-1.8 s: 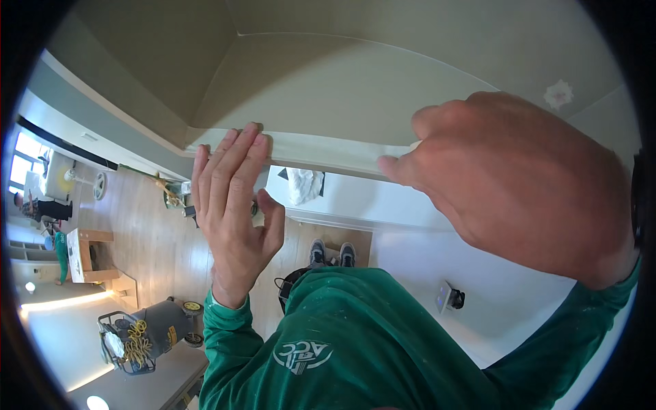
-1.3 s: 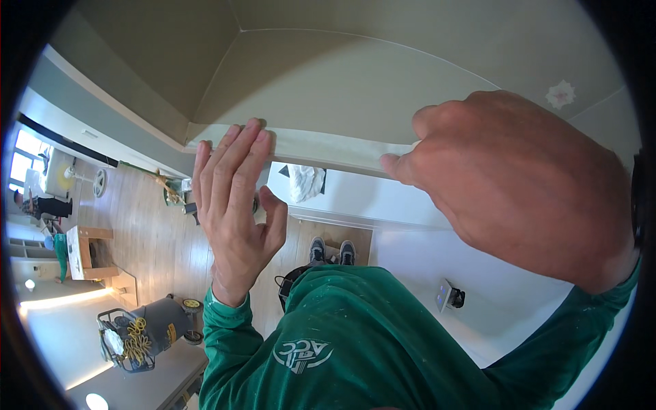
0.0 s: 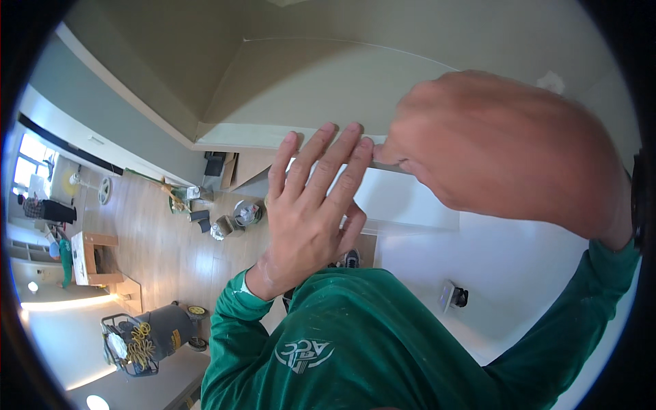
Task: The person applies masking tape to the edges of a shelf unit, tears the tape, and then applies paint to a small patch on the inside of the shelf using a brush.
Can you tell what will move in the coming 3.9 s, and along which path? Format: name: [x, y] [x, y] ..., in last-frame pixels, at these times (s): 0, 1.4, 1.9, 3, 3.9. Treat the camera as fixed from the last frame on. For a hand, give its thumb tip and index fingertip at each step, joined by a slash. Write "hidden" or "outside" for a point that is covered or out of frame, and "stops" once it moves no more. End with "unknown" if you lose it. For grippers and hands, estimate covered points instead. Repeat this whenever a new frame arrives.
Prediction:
strip of masking tape: [308, 136] [414, 156] [420, 157] [422, 157] [502, 170]
left hand: [337, 200]/[364, 145] [321, 197]/[356, 141] [323, 197]/[356, 142] [329, 198]/[361, 142] [417, 200]/[468, 161]
right hand: [432, 159]/[413, 153] [517, 188]/[505, 186] [511, 187]/[512, 188] [517, 196]/[516, 201] [576, 183]/[560, 172]

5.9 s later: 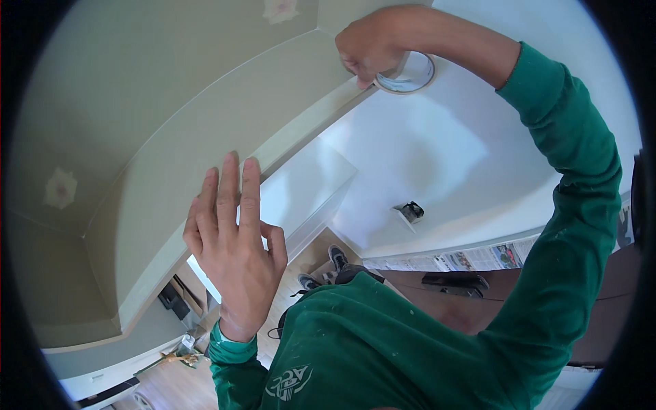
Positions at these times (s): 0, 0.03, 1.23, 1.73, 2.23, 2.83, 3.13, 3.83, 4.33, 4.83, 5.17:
roll of masking tape: [404, 72] [405, 72] [401, 74] [396, 70] [395, 74] [398, 78] [462, 32] [497, 17] [480, 7] outside [517, 22]
strip of masking tape: [292, 133] [294, 133] [308, 117] [247, 165] [245, 170] [260, 157] [387, 64] [374, 70] [370, 64] [370, 68] [366, 52]
left hand: [248, 231]/[251, 161] [248, 231]/[251, 161] [278, 202]/[275, 141] [326, 152]/[331, 96] [328, 155]/[328, 98] [346, 134]/[353, 85] [349, 134]/[352, 85] [415, 38]/[413, 30] [405, 26]/[409, 25] [399, 29]/[404, 32] [386, 16]/[387, 17]
right hand: [367, 85]/[375, 66] [367, 86]/[375, 67] [364, 83]/[377, 69] [364, 81]/[370, 67] [363, 84]/[368, 69] [371, 80]/[379, 71] [448, 37]/[458, 41] [431, 22]/[438, 27] [431, 21]/[438, 25] [431, 28]/[413, 17] [471, 32]/[474, 15]

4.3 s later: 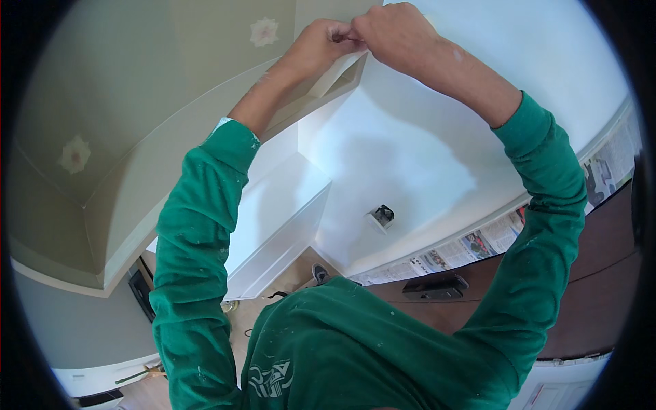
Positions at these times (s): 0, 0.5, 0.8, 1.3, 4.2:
roll of masking tape: [414, 19] [398, 15] [424, 19] [310, 177] hidden
strip of masking tape: [330, 76] [330, 78] [328, 67] [317, 70] hidden
left hand: [357, 44]/[362, 42] [351, 46]/[358, 49] [341, 37]/[345, 39] [316, 56]/[321, 42] [302, 179]/[297, 168]
right hand: [376, 37]/[384, 40] [375, 42]/[360, 35] [389, 36]/[387, 22] [298, 197]/[293, 180] [288, 79]/[288, 68]

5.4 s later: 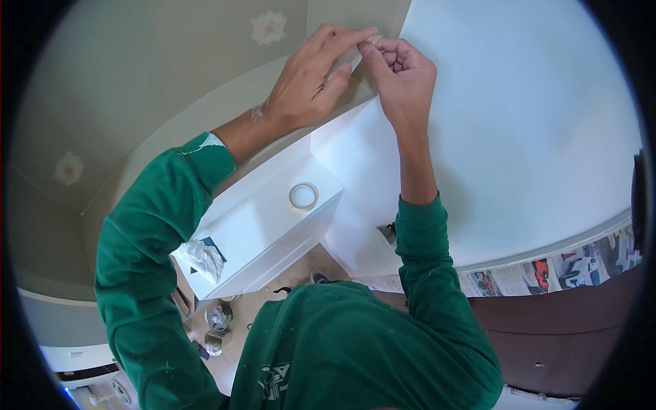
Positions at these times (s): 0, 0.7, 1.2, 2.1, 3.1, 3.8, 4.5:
strip of masking tape: [357, 55] [338, 89] [338, 91] [344, 84] [344, 82] [351, 74] [344, 93]
left hand: [342, 66]/[370, 31] [339, 70]/[338, 50] [330, 99]/[342, 76] [321, 88]/[343, 92] [307, 69]/[328, 56] [319, 115]/[329, 93] [315, 109]/[332, 98]
right hand: [364, 47]/[369, 48] [371, 71]/[379, 70] [371, 85]/[376, 85] [376, 72]/[381, 70] [372, 67]/[380, 65] [365, 68]/[375, 65] [368, 90]/[378, 85]

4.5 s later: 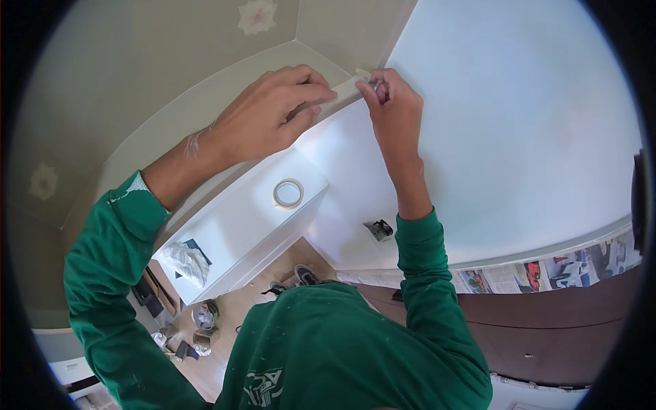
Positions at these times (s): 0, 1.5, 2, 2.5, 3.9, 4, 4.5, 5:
strip of masking tape: [343, 92] [329, 100] [306, 107] stops
left hand: [308, 108]/[327, 96] [348, 88]/[345, 67] [350, 82]/[348, 50] [353, 81]/[358, 53] [370, 60]/[358, 30] [367, 63]/[359, 34] [355, 74]/[353, 62] [354, 73]/[349, 67]
right hand: [362, 87]/[374, 82] [366, 91]/[394, 76] [367, 184]/[390, 176] [363, 196]/[383, 189] [369, 202]/[388, 195] stops

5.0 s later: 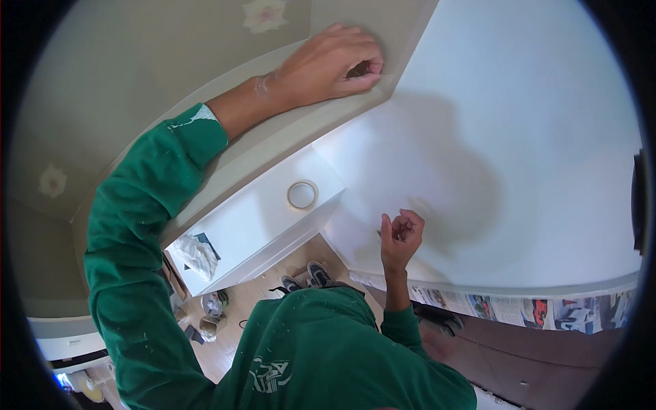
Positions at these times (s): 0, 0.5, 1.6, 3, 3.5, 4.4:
roll of masking tape: [301, 195] [301, 195] [301, 195] [301, 195] [301, 195] [328, 214]
left hand: [371, 78]/[365, 71] [375, 83]/[365, 69] [385, 81]/[366, 67] [386, 58]/[368, 8] [335, 39]/outside [322, 246]/[321, 236]
right hand: [383, 217]/[401, 211] [384, 218]/[402, 211] [382, 221]/[400, 213] [388, 233]/[404, 228] [302, 203]/[305, 188] [328, 213]/[332, 191]

